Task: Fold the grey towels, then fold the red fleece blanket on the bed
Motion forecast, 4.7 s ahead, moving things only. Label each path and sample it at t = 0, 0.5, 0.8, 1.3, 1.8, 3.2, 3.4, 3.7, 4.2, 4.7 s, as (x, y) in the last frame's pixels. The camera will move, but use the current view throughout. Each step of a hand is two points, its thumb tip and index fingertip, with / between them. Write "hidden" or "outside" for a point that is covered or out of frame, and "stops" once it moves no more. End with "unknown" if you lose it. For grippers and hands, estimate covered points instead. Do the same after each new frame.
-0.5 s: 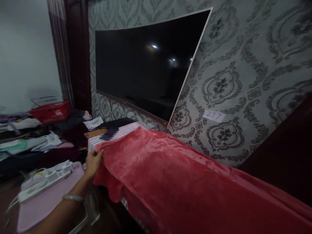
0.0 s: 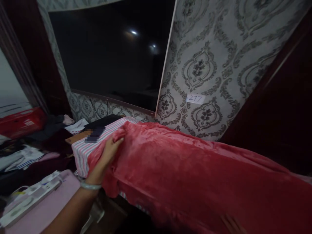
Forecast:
red fleece blanket: (200, 179) (194, 180) (186, 179) (177, 173) (184, 173) (191, 180) (194, 182) (193, 180) (187, 176) (185, 175)
left hand: (125, 139)/(125, 135) (162, 187)/(171, 182) (161, 182)/(169, 179) (157, 185)/(167, 178) (173, 194)/(183, 191) (178, 211)/(189, 203) (154, 180)/(158, 173) (140, 174)/(143, 169) (159, 146)/(160, 140) (166, 142)/(165, 137)

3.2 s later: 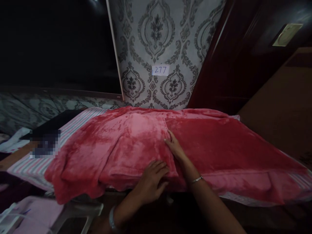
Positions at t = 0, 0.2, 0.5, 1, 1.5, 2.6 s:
left hand: (162, 181)/(169, 171) (134, 168)/(137, 159) (120, 167)/(123, 161) (134, 132)/(133, 125) (141, 126)/(139, 120) (141, 122)/(137, 118)
right hand: (163, 139)/(166, 130) (164, 150)/(167, 137) (168, 152)/(166, 138) (152, 134)/(153, 124) (148, 126)/(150, 121) (150, 122)/(154, 118)

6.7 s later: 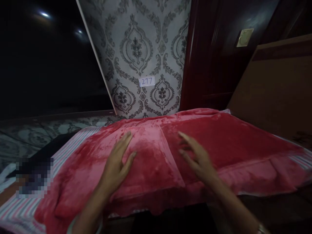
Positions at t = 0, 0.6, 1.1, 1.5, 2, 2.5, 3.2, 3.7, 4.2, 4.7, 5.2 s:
red fleece blanket: (168, 155) (166, 158) (168, 160) (169, 160) (168, 157) (163, 156) (160, 148) (162, 148) (164, 152) (164, 158) (162, 147)
left hand: (131, 157)/(129, 143) (118, 183)/(115, 174) (114, 187)/(112, 176) (142, 168)/(137, 153) (140, 162)/(136, 151) (138, 137)/(133, 132) (136, 135)/(132, 131) (135, 134)/(130, 131) (134, 133)/(131, 130) (145, 171)/(144, 156) (141, 168)/(141, 156)
right hand: (178, 153)/(177, 140) (167, 165)/(166, 150) (172, 166)/(168, 156) (147, 152)/(146, 141) (147, 156)/(147, 146) (147, 156)/(146, 146) (144, 132)/(147, 127) (146, 131)/(150, 127) (151, 141)/(153, 135) (148, 171)/(150, 154) (160, 166)/(161, 153)

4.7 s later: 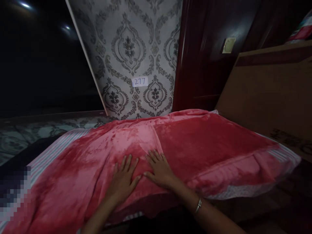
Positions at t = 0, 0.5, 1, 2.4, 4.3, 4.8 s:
red fleece blanket: (158, 159) (157, 148) (157, 148) (157, 157) hidden hidden
left hand: (139, 173)/(138, 158) (134, 171)/(134, 158) (135, 171)/(134, 158) (131, 135)/(129, 130) unknown
right hand: (142, 173)/(144, 156) (155, 168)/(155, 154) (156, 168)/(157, 154) (142, 140)/(142, 138) unknown

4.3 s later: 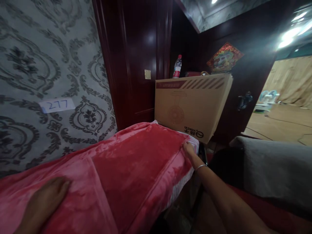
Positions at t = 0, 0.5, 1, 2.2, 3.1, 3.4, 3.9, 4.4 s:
red fleece blanket: hidden hidden (106, 176) (109, 192) (99, 206) (100, 206) (103, 200) (107, 192)

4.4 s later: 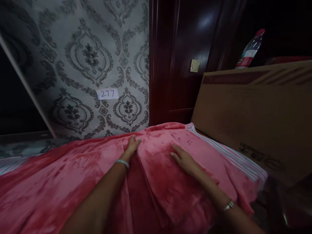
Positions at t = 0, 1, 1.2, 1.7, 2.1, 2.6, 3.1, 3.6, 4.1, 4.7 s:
red fleece blanket: (131, 183) (133, 173) (133, 172) (133, 172) (133, 171) (133, 173) (131, 178) (130, 187) (127, 189) (126, 196)
left hand: (141, 139)/(138, 136) (135, 144)/(137, 142) (135, 143)/(137, 142) (135, 143)/(137, 142) (139, 139)/(137, 134) (150, 148)/(143, 142) (149, 147)/(141, 141) (178, 206)/(186, 187) (175, 216)/(182, 195) (170, 212)/(175, 212)
right hand: (170, 154)/(169, 145) (160, 140)/(162, 136) (160, 140)/(162, 136) (160, 139)/(163, 135) (159, 140)/(163, 135) (160, 140)/(162, 135) (175, 137)/(174, 134) (186, 164)/(184, 153) stops

